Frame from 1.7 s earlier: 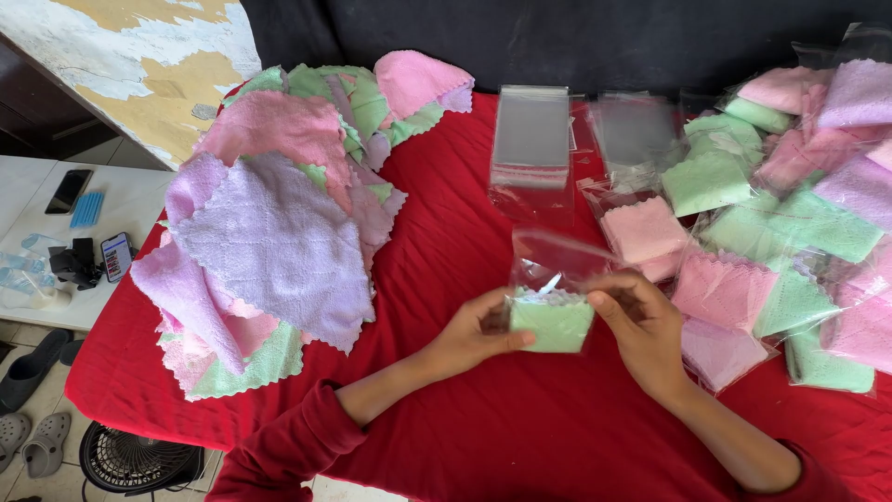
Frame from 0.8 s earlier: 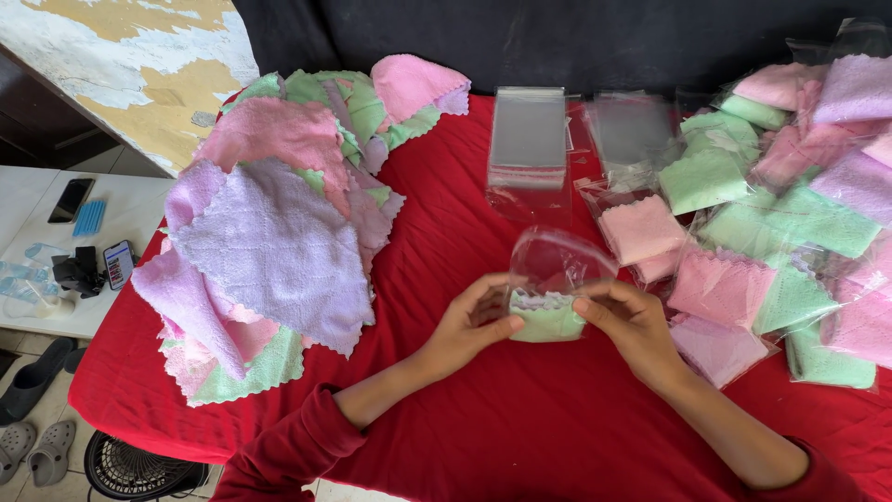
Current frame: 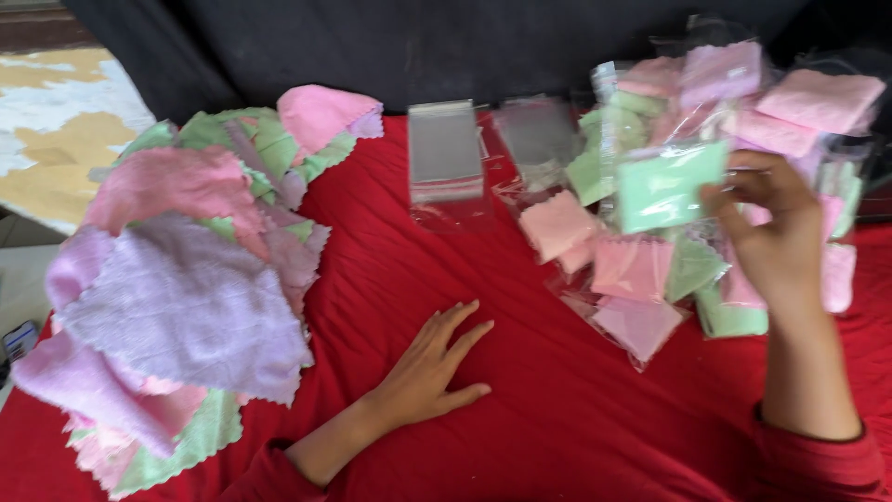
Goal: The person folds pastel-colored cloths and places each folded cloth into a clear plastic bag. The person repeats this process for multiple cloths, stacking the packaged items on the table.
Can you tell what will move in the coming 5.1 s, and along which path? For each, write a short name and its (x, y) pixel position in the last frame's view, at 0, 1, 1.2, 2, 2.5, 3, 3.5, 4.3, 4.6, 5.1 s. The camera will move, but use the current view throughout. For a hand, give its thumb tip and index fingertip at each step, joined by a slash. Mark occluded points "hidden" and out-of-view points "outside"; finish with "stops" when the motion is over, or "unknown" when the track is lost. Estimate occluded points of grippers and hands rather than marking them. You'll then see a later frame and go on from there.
green cloth in clear bag: (670, 185) (727, 335) stops
pink and lilac cloth: (174, 188) (174, 188) (174, 188) (156, 177) (229, 138) (484, 283) (475, 198) (481, 348) (482, 350) (478, 341)
left hand: (489, 387)/(492, 324) (491, 388)/(496, 328) (488, 388)/(494, 330) (236, 182)/(205, 155) (197, 112)/(210, 112) (446, 196)/(455, 204) (385, 201)/(383, 160) (392, 350)/(407, 344) (449, 359)/(441, 292) (458, 384)/(452, 312)
right hand: (707, 194)/(730, 166) (679, 252)/(695, 219) (567, 321)/(558, 293) (488, 370)/(470, 325) (490, 372)/(472, 328) (531, 312)/(541, 270) (574, 224)/(574, 200) (577, 358)/(568, 328) (551, 311)/(545, 294) (478, 384)/(463, 345)

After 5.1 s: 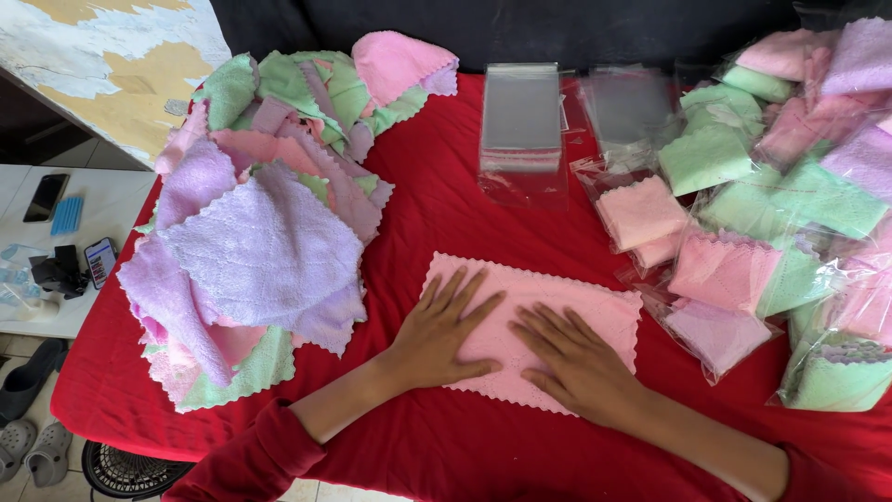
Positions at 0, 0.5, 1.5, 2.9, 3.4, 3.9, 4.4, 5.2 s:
pink and lilac cloth: (527, 329) (522, 335) (568, 333) (537, 344) (562, 355) (561, 360) (570, 347) (547, 353)
left hand: (500, 370)/(503, 295) (437, 306)/(414, 302) (591, 379)/(587, 368) (577, 279)/(576, 277) (576, 290)/(586, 282) (584, 297)/(582, 291) (582, 453)/(592, 338) (548, 319)/(555, 317)
right hand: (521, 374)/(509, 330) (572, 341)/(582, 287) (616, 362)/(631, 364) (538, 382)/(537, 354) (626, 406)/(625, 397) (618, 401)/(646, 414) (617, 411)/(636, 418) (572, 405)/(569, 402)

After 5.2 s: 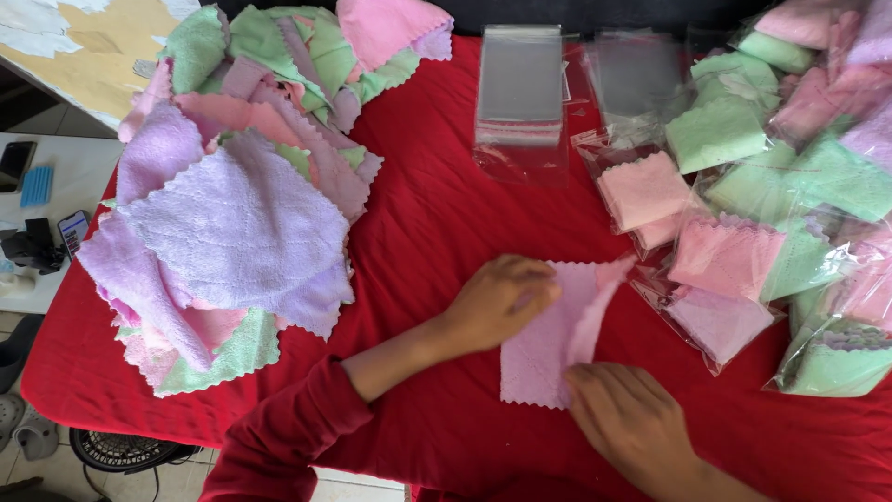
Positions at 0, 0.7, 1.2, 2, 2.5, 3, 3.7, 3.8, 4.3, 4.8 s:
pink and lilac cloth: (552, 335) (525, 324) (524, 312) (528, 339) (538, 296) (537, 293) (532, 295) (531, 295) (524, 288) (524, 288)
clear plastic bag: hidden hidden hidden hidden hidden (629, 79) (621, 74) (614, 67) (493, 268) (502, 268)
left hand: (554, 300)/(560, 297) (516, 272)/(509, 268) (557, 409)/(558, 379) (551, 312)/(560, 316) (524, 308)/(521, 292) (537, 312)/(550, 286) (536, 318)/(550, 286) (536, 317)/(548, 298) (489, 239)/(518, 220) (488, 236)/(513, 230)
right hand: (576, 387)/(574, 384) (533, 388)/(521, 362) (539, 339)/(535, 277) (558, 378)/(543, 363) (555, 279)/(550, 290) (547, 271)/(547, 287) (623, 87)/(614, 88) (632, 60)/(627, 61) (490, 340)/(482, 313) (560, 238)/(556, 232)

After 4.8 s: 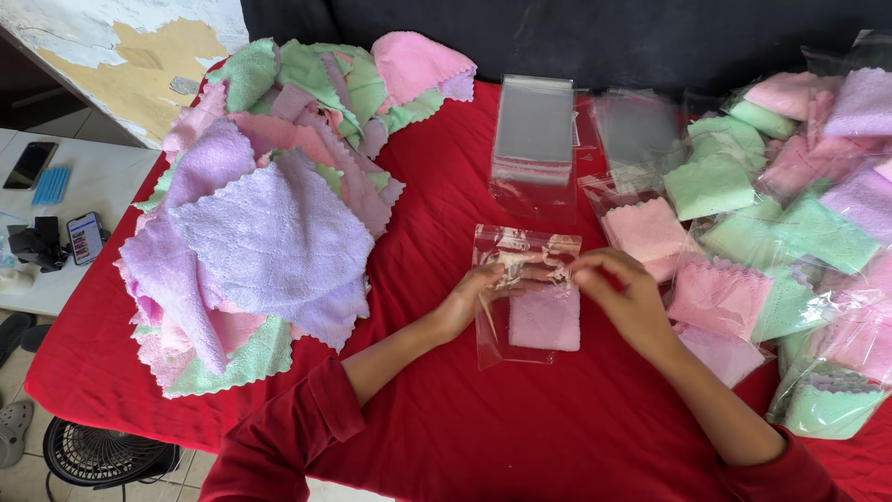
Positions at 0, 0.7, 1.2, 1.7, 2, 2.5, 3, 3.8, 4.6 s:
pink and lilac cloth: (545, 318) (545, 318) (557, 342) (623, 252) (678, 271) (604, 289) (599, 296) (599, 292) (561, 290)
clear plastic bag: (524, 294) (557, 298) (558, 332) (539, 319) (548, 329) (544, 348) (536, 337) (524, 324) (506, 269)
left hand: (508, 266)/(530, 262) (524, 285)/(550, 254) (542, 309)/(581, 292) (545, 311)/(572, 287) (550, 337)/(569, 297) (553, 339)/(582, 309) (551, 321)/(576, 293) (501, 266)/(558, 282) (545, 290)/(534, 242)
right hand: (574, 272)/(569, 267) (603, 297)/(581, 308) (542, 328)/(551, 320) (637, 257)/(647, 250) (695, 280)/(732, 226) (623, 299)/(645, 240) (617, 303)/(615, 247) (608, 291)/(598, 237) (559, 292)/(589, 252)

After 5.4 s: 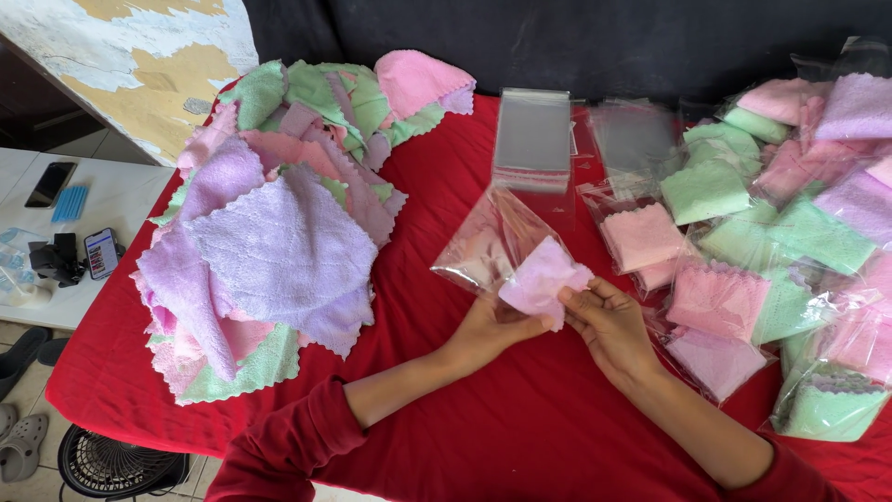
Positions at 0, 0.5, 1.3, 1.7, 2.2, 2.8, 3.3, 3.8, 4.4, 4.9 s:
pink and lilac cloth: (545, 282) (548, 293) (545, 283) (535, 280) (544, 269) (510, 229) (562, 293) (598, 263) (781, 225) (781, 225)
clear plastic bag: (502, 251) (509, 256) (515, 256) (535, 276) (554, 278) (531, 208) (567, 272) (592, 239) (784, 207) (784, 207)
left hand: (556, 325)/(546, 271) (543, 301)/(543, 264) (546, 315)/(546, 280) (561, 335)/(564, 302) (548, 309)/(541, 272) (496, 257)/(488, 221) (531, 322)/(533, 255) (530, 294)/(527, 241) (553, 376)/(553, 300) (543, 363)/(515, 285)
right hand: (565, 294)/(569, 284) (565, 288)/(555, 291) (561, 301)/(563, 282) (564, 303)/(564, 293) (568, 296)/(576, 278) (636, 273)/(654, 235) (596, 272)/(588, 271) (641, 283)/(657, 252) (829, 222)/outside (533, 334)/(538, 285)

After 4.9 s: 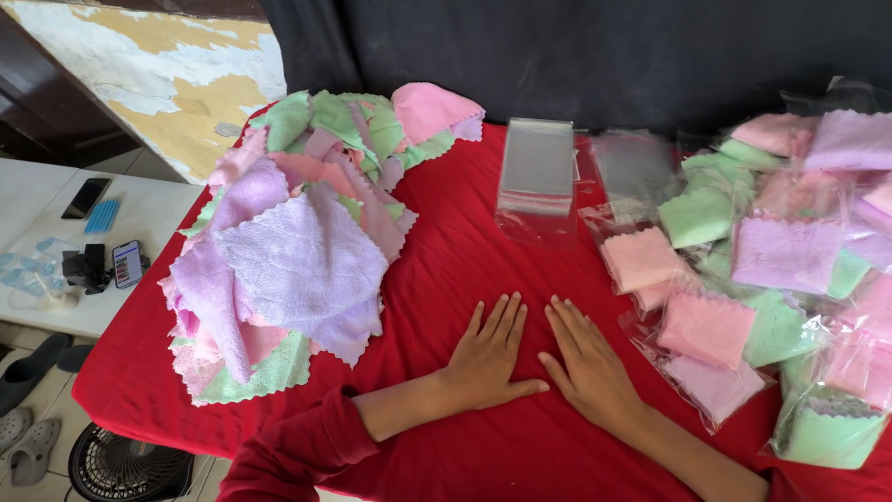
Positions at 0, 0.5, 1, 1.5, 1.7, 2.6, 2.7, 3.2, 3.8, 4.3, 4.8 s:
lavender and green cloth: (304, 265) (304, 265) (335, 255) (476, 334) (492, 331) (572, 309) (569, 286) (529, 375) (537, 380) (538, 383) (582, 392)
left hand: (551, 387)/(525, 308) (326, 212)/(333, 192) (325, 178)/(313, 195) (494, 292)/(487, 292) (501, 277)/(503, 238) (527, 258)/(527, 248) (505, 245)/(522, 222) (446, 417)/(463, 416) (503, 369)/(498, 315) (463, 349)/(452, 340) (595, 388)/(587, 366)
right hand: (541, 358)/(547, 309) (533, 364)/(534, 318) (532, 364)/(531, 318) (527, 378)/(545, 303) (529, 375)/(528, 363) (629, 290)/(623, 265) (642, 287)/(641, 266) (605, 472)/(597, 450) (575, 382)/(580, 328) (589, 381)/(588, 341) (636, 405)/(646, 403)

